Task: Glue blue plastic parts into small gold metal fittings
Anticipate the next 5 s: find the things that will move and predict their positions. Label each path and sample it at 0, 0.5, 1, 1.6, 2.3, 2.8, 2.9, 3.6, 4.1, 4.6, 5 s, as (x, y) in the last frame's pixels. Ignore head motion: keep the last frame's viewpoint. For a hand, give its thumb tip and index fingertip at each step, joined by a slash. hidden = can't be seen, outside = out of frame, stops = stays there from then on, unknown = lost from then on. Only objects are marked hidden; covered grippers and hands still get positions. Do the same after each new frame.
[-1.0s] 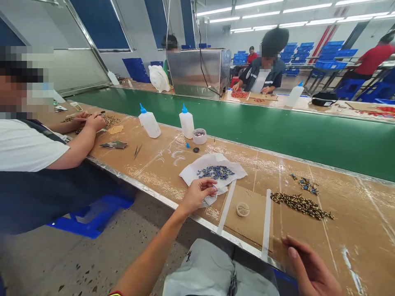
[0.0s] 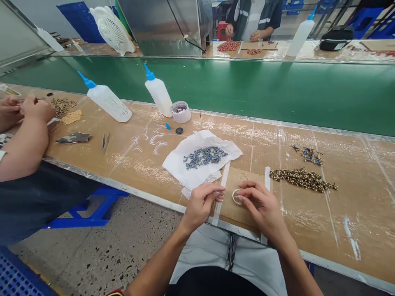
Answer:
small blue plastic part: (221, 193) (224, 200) (229, 204) (232, 205) (231, 204) (231, 205) (230, 204) hidden hidden (255, 263) (266, 262)
small gold metal fitting: hidden hidden hidden hidden hidden hidden hidden hidden (283, 193) (285, 237) (272, 260)
thin wooden glue toothpick: (238, 196) (239, 196) (245, 202) (239, 204) (241, 204) (243, 196) stops
left hand: (220, 191)/(228, 190) (226, 200)/(229, 202) (229, 206)/(232, 204) (233, 207)/(236, 207) (232, 206)/(234, 205) (230, 206)/(233, 205) (229, 206)/(231, 204) (231, 216)/(233, 215) (248, 251)/(253, 249) (254, 266)/(262, 263) (266, 267)/(268, 268)
right hand: (242, 196)/(238, 196) (246, 194)/(242, 198) (255, 203)/(253, 200) (249, 204)/(247, 202) (251, 204)/(249, 202) (254, 198)/(252, 190) (269, 194)/(267, 187) (286, 190)/(285, 193) (283, 194)/(283, 194) (290, 242)/(283, 230) (275, 269)/(274, 262)

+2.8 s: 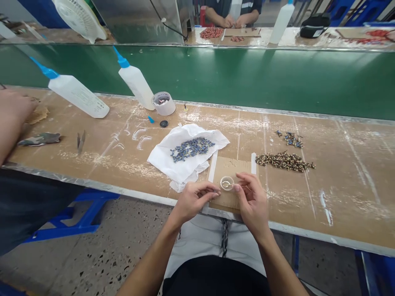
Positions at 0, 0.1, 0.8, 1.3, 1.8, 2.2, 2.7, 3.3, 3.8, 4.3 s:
small blue plastic part: (218, 193) (217, 193) hidden hidden (240, 243) (250, 241) (252, 237) (247, 240) stops
small gold metal fitting: hidden hidden hidden (266, 177) (267, 216) (255, 237) (256, 233) (250, 237) (249, 236) (249, 239)
left hand: (217, 195)/(220, 193) (216, 194)/(218, 193) (218, 204)/(220, 202) (234, 234)/(240, 231) (240, 246)/(247, 242) (250, 245)/(252, 245) (250, 232)/(245, 239) (243, 235)/(240, 246) (245, 241)/(243, 237) (243, 238)/(241, 246)
right hand: (239, 184)/(237, 177) (253, 179)/(251, 173) (269, 174)/(268, 177) (266, 178)/(266, 178) (271, 219)/(266, 210) (258, 246)/(257, 240) (257, 238)/(260, 244) (251, 240)/(256, 252) (251, 237)/(249, 237) (252, 240)/(250, 234)

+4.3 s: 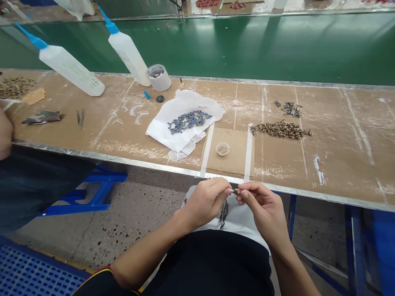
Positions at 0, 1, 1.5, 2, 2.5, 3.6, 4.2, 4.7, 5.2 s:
small blue plastic part: (234, 191) (233, 201) (232, 188) (227, 175) (221, 178) (231, 176) (233, 178) (237, 176) hidden
small gold metal fitting: (238, 192) (235, 201) (236, 188) (231, 176) (226, 177) (237, 175) (237, 177) (243, 176) hidden
left hand: (232, 190)/(230, 198) (226, 198)/(227, 209) (226, 188)/(231, 188) (222, 175)/(233, 168) (191, 159)/(195, 158) (223, 179)/(229, 175) (233, 180)/(232, 183) (221, 171)/(223, 167) (174, 132)/(174, 131)
right hand: (241, 192)/(239, 188) (235, 201)/(241, 211) (243, 190)/(236, 191) (236, 179)/(234, 182) (231, 189)/(230, 177) (238, 175)/(231, 173) (238, 179)/(236, 180) (246, 181)/(242, 178) (304, 94)/(300, 102)

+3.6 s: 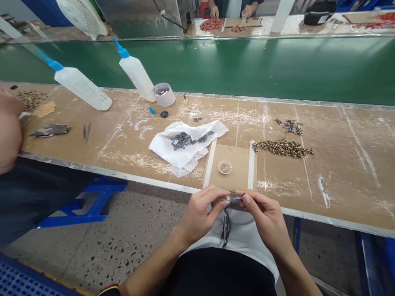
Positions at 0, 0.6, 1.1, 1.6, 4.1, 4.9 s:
left hand: (227, 202)/(232, 197) (238, 205)/(236, 207) (224, 194)/(227, 190) (178, 148)/(178, 147) (179, 157)/(177, 156) (203, 187)/(205, 184)
right hand: (242, 198)/(234, 195) (243, 204)/(240, 203) (251, 206)/(246, 201) (305, 115)/(301, 121) unknown

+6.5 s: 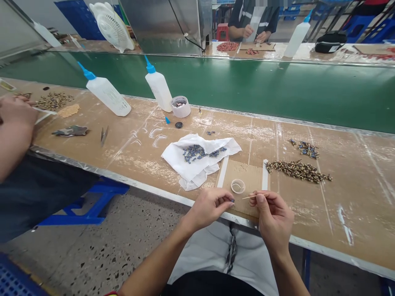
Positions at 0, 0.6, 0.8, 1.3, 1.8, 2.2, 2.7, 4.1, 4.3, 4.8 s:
thin wooden glue toothpick: (249, 197) (241, 199) (240, 199) (247, 190) (240, 185) stops
small blue plastic part: (233, 201) (233, 202) (232, 202) (231, 202) (231, 201) (231, 202) (246, 215) (247, 231) (252, 231) (258, 241)
small gold metal fitting: hidden hidden hidden hidden hidden hidden (258, 213) (251, 231) (255, 229) (261, 248)
left hand: (233, 203)/(235, 204) (233, 204)/(235, 205) (233, 204)/(235, 206) (232, 205)/(233, 204) (230, 204)/(230, 204) (230, 203)/(231, 203) (244, 217)/(247, 218) (240, 228)/(241, 239) (247, 228)/(248, 236) (256, 247)/(251, 258)
right hand: (259, 197)/(257, 195) (247, 200)/(246, 197) (245, 202)/(244, 199) (256, 192)/(255, 190) (277, 178)/(274, 174) (271, 171)/(270, 173) (260, 219)/(259, 218) (252, 235)/(258, 249) (258, 235)/(258, 235) (263, 247)/(259, 245)

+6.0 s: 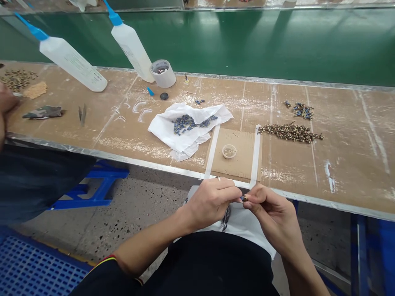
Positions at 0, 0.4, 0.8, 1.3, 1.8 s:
small blue plastic part: (243, 198) (239, 194) (237, 186) (243, 192) (240, 192)
small gold metal fitting: (246, 198) (241, 196) (239, 191) (248, 191) (243, 193)
left hand: (237, 194)/(237, 205) (231, 192)/(230, 205) (233, 190)/(229, 202) (243, 195)/(239, 203) (234, 192)/(231, 204)
right hand: (244, 202)/(251, 210) (241, 197)/(249, 207) (241, 192)/(239, 189) (248, 196)/(246, 195) (245, 196)/(249, 205)

